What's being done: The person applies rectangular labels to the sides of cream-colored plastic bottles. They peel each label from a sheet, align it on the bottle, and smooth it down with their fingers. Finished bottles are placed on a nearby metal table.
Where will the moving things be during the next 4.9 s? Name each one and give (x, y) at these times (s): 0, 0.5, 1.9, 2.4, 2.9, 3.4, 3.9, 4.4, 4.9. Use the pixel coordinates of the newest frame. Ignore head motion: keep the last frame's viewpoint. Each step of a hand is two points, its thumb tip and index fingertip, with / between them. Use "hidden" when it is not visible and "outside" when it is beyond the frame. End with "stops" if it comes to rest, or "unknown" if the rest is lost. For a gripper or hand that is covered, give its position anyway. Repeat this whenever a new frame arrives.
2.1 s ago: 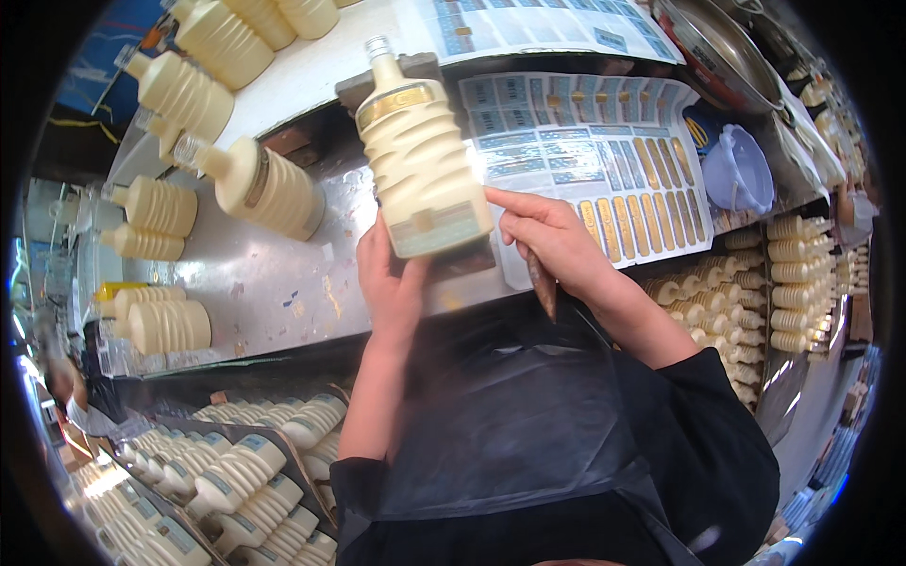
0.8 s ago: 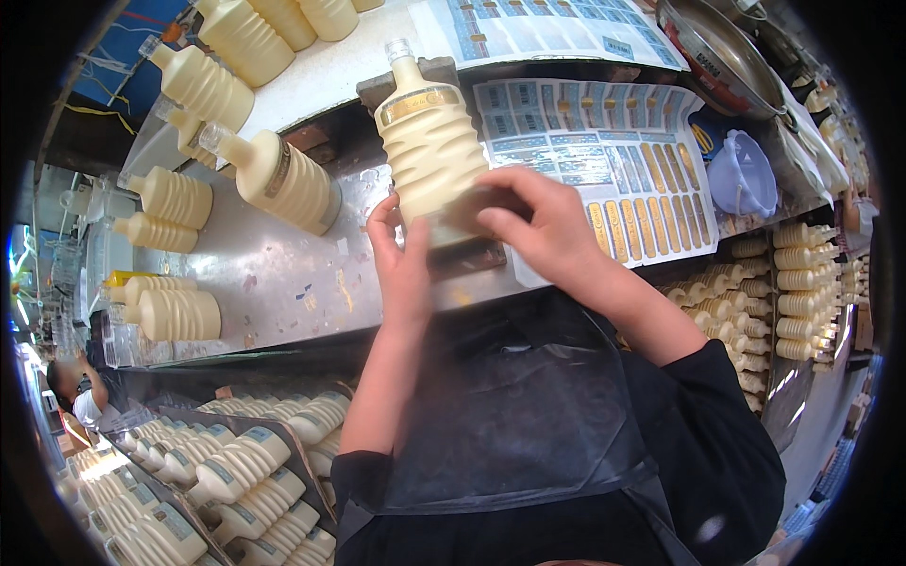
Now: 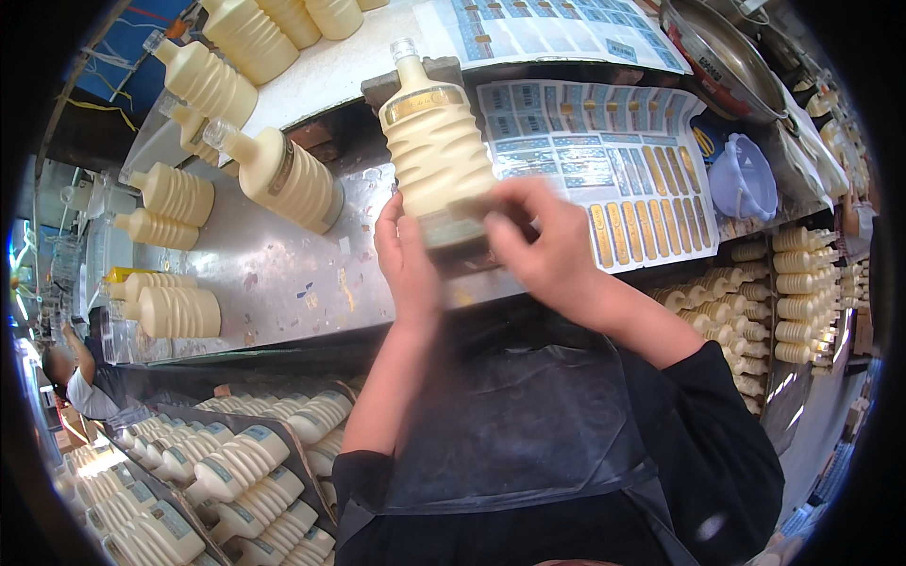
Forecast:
brown flat scraper: (488, 216) (517, 213) (467, 252) (481, 231) (494, 212) (499, 228) (513, 226) (484, 236) (519, 180)
left hand: (406, 216)/(401, 194) (421, 217)/(397, 196) (472, 235)/(426, 190) (471, 238)/(425, 194) (471, 244)/(421, 196) (438, 213)/(395, 187) (429, 212)/(395, 189) (430, 213)/(392, 190) (406, 215)/(398, 189)
right hand: (503, 213)/(495, 199) (527, 211)/(532, 184) (497, 249)/(478, 233) (495, 237)/(481, 215) (504, 209)/(511, 183) (510, 210)/(515, 190) (519, 209)/(521, 196) (499, 215)/(499, 195) (527, 183)/(532, 166)

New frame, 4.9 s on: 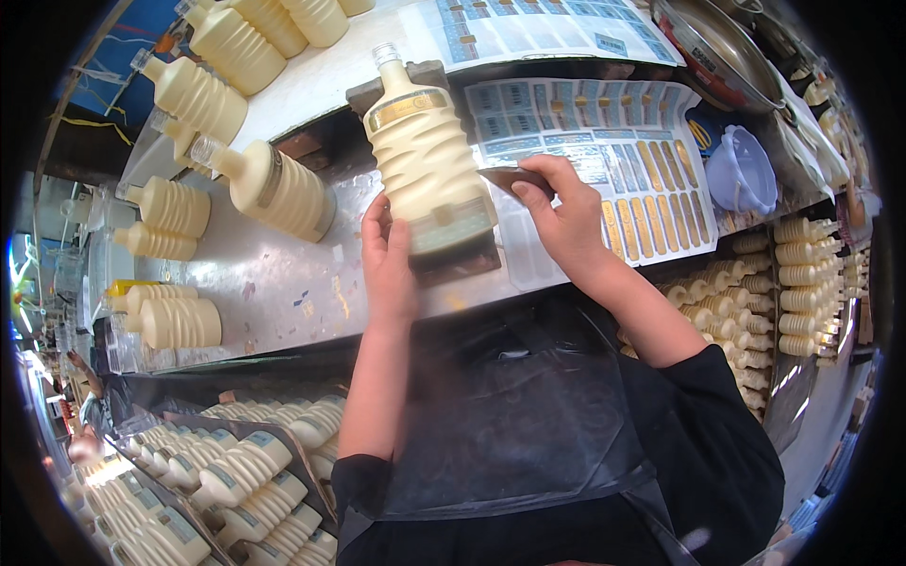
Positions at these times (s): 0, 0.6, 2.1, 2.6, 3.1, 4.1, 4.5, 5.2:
cream ribbed bottle: (426, 163) (442, 154) (427, 161) (437, 167) (432, 169) (431, 171) (427, 168) (408, 163)
brown flat scraper: (510, 181) (419, 270) (503, 220) (514, 229) (418, 119) (511, 238) (527, 222) (587, 216)
left hand: (397, 220)/(390, 194) (400, 214)/(396, 190) (410, 219)/(384, 190) (418, 223)/(396, 195) (392, 193)/(389, 175) (460, 239)/(412, 193) (455, 238)/(404, 185) (480, 256)/(462, 225)
right hand: (518, 184)/(522, 167) (469, 277)/(439, 262) (506, 207)/(514, 189) (518, 214)/(521, 200) (423, 116)/(424, 91) (471, 167)/(463, 151) (481, 160)/(469, 158) (586, 287)/(584, 261)

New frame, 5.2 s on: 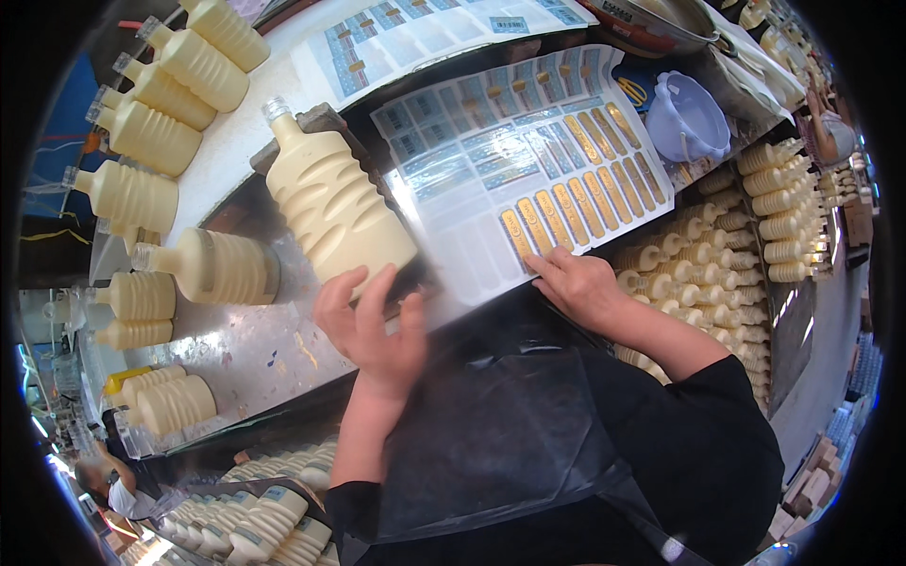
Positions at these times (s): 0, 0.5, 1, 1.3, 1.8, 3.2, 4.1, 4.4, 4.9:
brown flat scraper: (519, 216) (561, 201) (586, 88) (502, 118) (481, 125) (558, 256) (571, 227) (548, 232) (502, 257)
narrow blue strip label: hidden hidden hidden hidden (477, 134) (507, 180) (528, 170) (497, 169) (376, 223)
left hand: (412, 292)/(384, 268) (450, 276)/(450, 259) (462, 228)/(471, 201) (450, 213)/(449, 182) (386, 241)/(377, 220) (496, 240)/(493, 222) (506, 179)/(499, 178) (506, 199)/(483, 175) (368, 213)/(365, 214)
right hand: (541, 283)/(532, 258) (537, 154)/(535, 134) (581, 37)/(572, 19) (463, 72)/(446, 53) (443, 81)/(441, 70) (540, 208)/(529, 184) (540, 172)/(538, 170) (502, 170)/(493, 168) (415, 227)/(408, 219)

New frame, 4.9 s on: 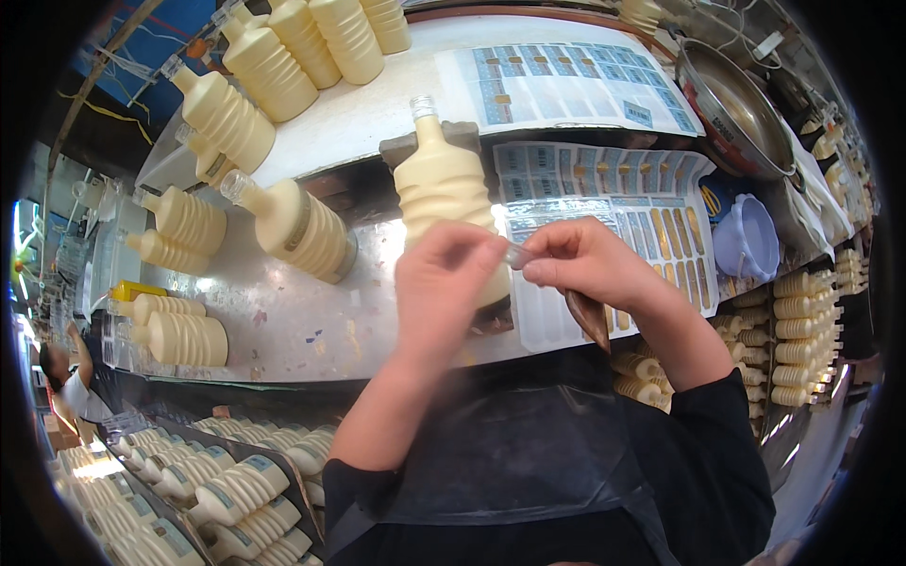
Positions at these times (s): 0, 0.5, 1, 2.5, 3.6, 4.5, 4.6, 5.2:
brown flat scraper: (589, 317) (509, 233) (507, 235) (506, 241) (515, 267) (502, 241) (502, 241) (528, 262)
narrow blue strip label: (515, 255) (433, 170) (439, 169) (439, 173) (436, 174) (439, 172) stops
left hand: (495, 241)/(490, 240) (409, 179)/(404, 180) (415, 172)/(411, 166) (406, 170)/(427, 170) (402, 199)/(420, 179) (398, 183)/(422, 178) (397, 183)/(422, 178) (424, 208)/(411, 188)
right hand: (527, 268)/(517, 257) (471, 171)/(475, 175) (477, 174)/(480, 179) (458, 172)/(471, 170) (487, 188)/(470, 176) (457, 164)/(455, 175) (457, 164)/(455, 175) (500, 185)/(483, 174)

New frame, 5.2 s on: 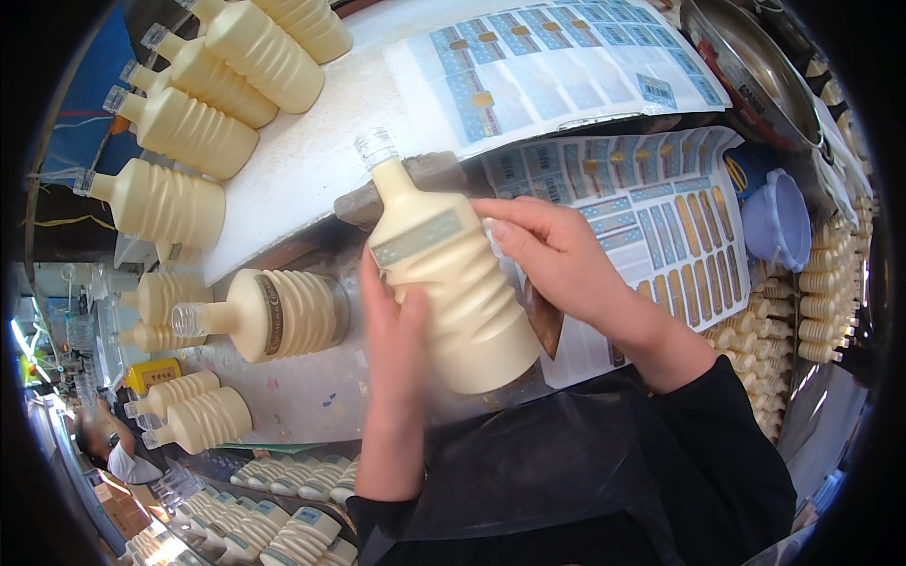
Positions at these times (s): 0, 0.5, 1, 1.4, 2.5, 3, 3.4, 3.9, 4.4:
cream ribbed bottle: (444, 283) (445, 281) (449, 280) (451, 280) (452, 279) (445, 295) (454, 279) (447, 310) (455, 288)
brown flat scraper: (544, 318) (549, 299) (539, 285) (523, 284) (522, 285) (349, 187) (471, 158) (351, 188) (399, 187)
narrow blue strip label: (418, 238) (433, 228) (429, 229) (428, 231) (426, 232) (433, 231) (438, 229) (432, 232) (426, 236)
left hand: (408, 271)/(389, 234) (456, 279)/(387, 245) (390, 267)/(384, 232) (381, 236)/(383, 225) (366, 238)/(394, 217) (350, 233)/(398, 213) (369, 241)/(393, 218) (349, 251)/(392, 220) (380, 234)/(400, 217)
right hand: (496, 226)/(472, 207) (503, 230)/(474, 213) (487, 200)/(472, 187) (448, 205)/(454, 197) (451, 204)/(461, 200) (374, 185)/(375, 139) (475, 148)/(476, 109) (379, 211)/(357, 158) (412, 179)/(402, 137)

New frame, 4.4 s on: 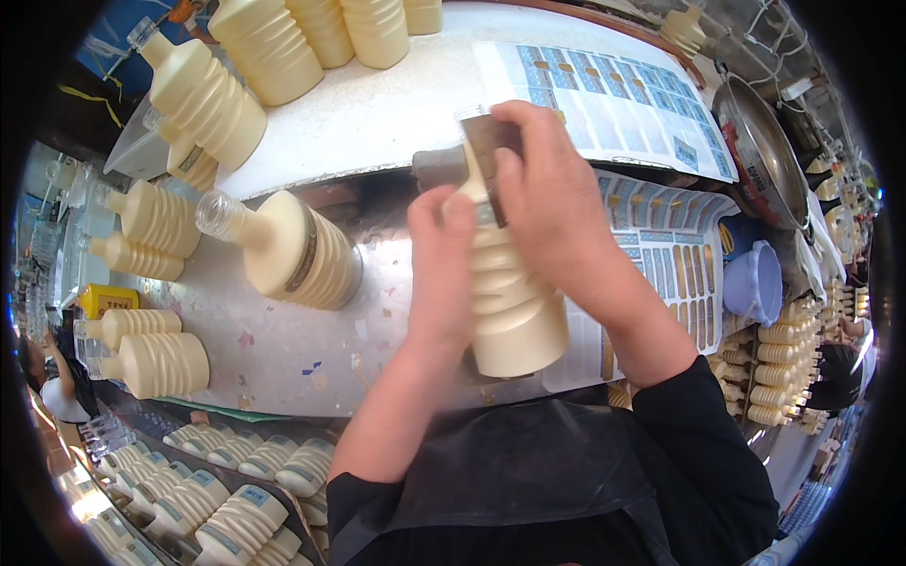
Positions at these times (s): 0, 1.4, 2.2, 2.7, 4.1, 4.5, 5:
cream ribbed bottle: (498, 269) (491, 284) (478, 265) (488, 260) stops
brown flat scraper: (487, 158) (460, 146) (667, 221) (626, 325) (553, 378) stops
narrow blue strip label: (484, 214) hidden (461, 212) (478, 196) (482, 192) stops
blue barcode label: (685, 153) (685, 153) (682, 152) (594, 254) (505, 334) stops
left hand: (448, 197)/(458, 192) (421, 201)/(450, 186) (473, 306)/(419, 245) (497, 344)/(445, 282) (488, 329)/(440, 284) (481, 326)/(438, 282) (484, 321)/(437, 278)
right hand: (503, 155)/(505, 118) (479, 163)/(475, 130) (682, 170)/(678, 150) (606, 260)/(599, 255) (517, 325)/(545, 277) stops

